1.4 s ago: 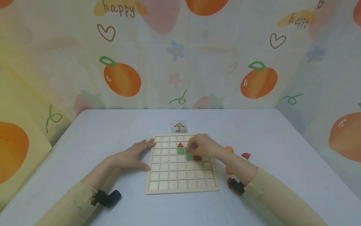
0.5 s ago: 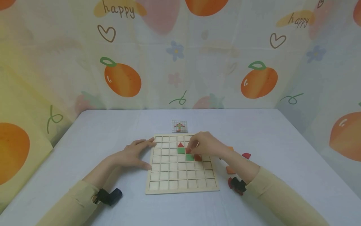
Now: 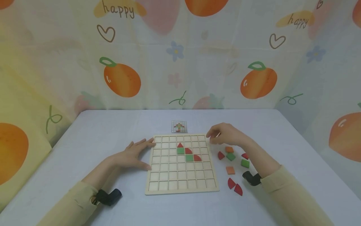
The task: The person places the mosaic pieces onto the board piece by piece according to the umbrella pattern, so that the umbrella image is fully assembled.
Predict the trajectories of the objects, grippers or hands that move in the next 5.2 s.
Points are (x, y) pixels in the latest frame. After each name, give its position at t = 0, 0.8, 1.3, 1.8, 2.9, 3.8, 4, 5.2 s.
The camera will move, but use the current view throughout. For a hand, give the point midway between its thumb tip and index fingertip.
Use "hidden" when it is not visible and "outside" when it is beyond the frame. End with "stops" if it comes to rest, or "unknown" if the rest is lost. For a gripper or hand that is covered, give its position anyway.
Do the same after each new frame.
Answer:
orange square tile: (229, 149) (229, 149) (229, 149) (230, 149) (228, 146) (203, 138) (197, 140) (181, 157)
right hand: (205, 140) (226, 145) (226, 149) (227, 150) (225, 144) (200, 137) (194, 139) (178, 154)

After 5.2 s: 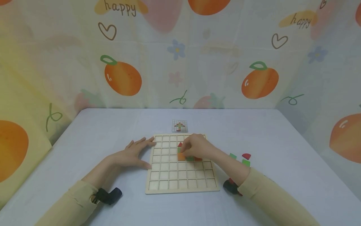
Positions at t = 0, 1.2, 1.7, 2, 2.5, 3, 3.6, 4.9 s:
green square tile: (233, 156) (233, 156) (233, 156) (233, 156) (233, 156) (232, 157) (232, 157) (219, 149)
right hand: (179, 154) (189, 145) (206, 142) (215, 143) (224, 150) (228, 155) (228, 157) (216, 148)

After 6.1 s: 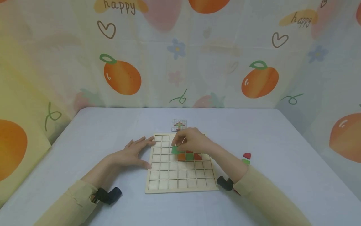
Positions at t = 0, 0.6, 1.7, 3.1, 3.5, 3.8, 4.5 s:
green square tile: (175, 150) (173, 156) stops
right hand: (173, 148) (169, 153) (169, 152) (240, 148) (245, 155) stops

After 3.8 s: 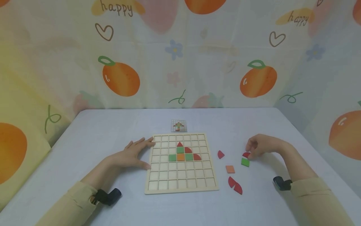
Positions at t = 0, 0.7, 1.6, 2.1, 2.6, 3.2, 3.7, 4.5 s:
red quarter-circle tile: (246, 154) (246, 153) (224, 141) (203, 142) (181, 145) (173, 148) (172, 150) (172, 151)
right hand: (244, 155) (242, 155) (221, 141) (199, 141) (178, 144) (169, 144) stops

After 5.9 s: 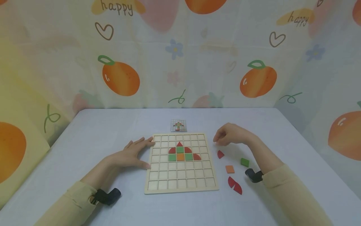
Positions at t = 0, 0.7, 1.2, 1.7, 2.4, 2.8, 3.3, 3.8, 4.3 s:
red quarter-circle tile: (221, 154) (220, 154) (219, 153) (220, 153) (218, 151) (206, 146) (187, 147) (170, 153) (165, 156)
right hand: (213, 143) (216, 152) (216, 153) (216, 153) (213, 149) (202, 144) (184, 145) (168, 150) (163, 154)

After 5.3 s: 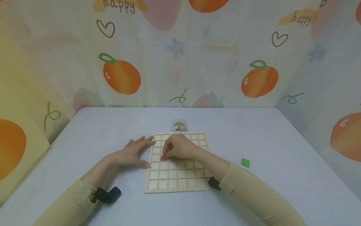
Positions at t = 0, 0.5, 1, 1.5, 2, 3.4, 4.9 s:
bright green square tile: (245, 162) (245, 162) (245, 162) (245, 162) (245, 162) (246, 162) (215, 151)
right hand: (162, 155) (167, 147) (185, 146) (205, 145) (230, 152) (243, 162) (213, 149)

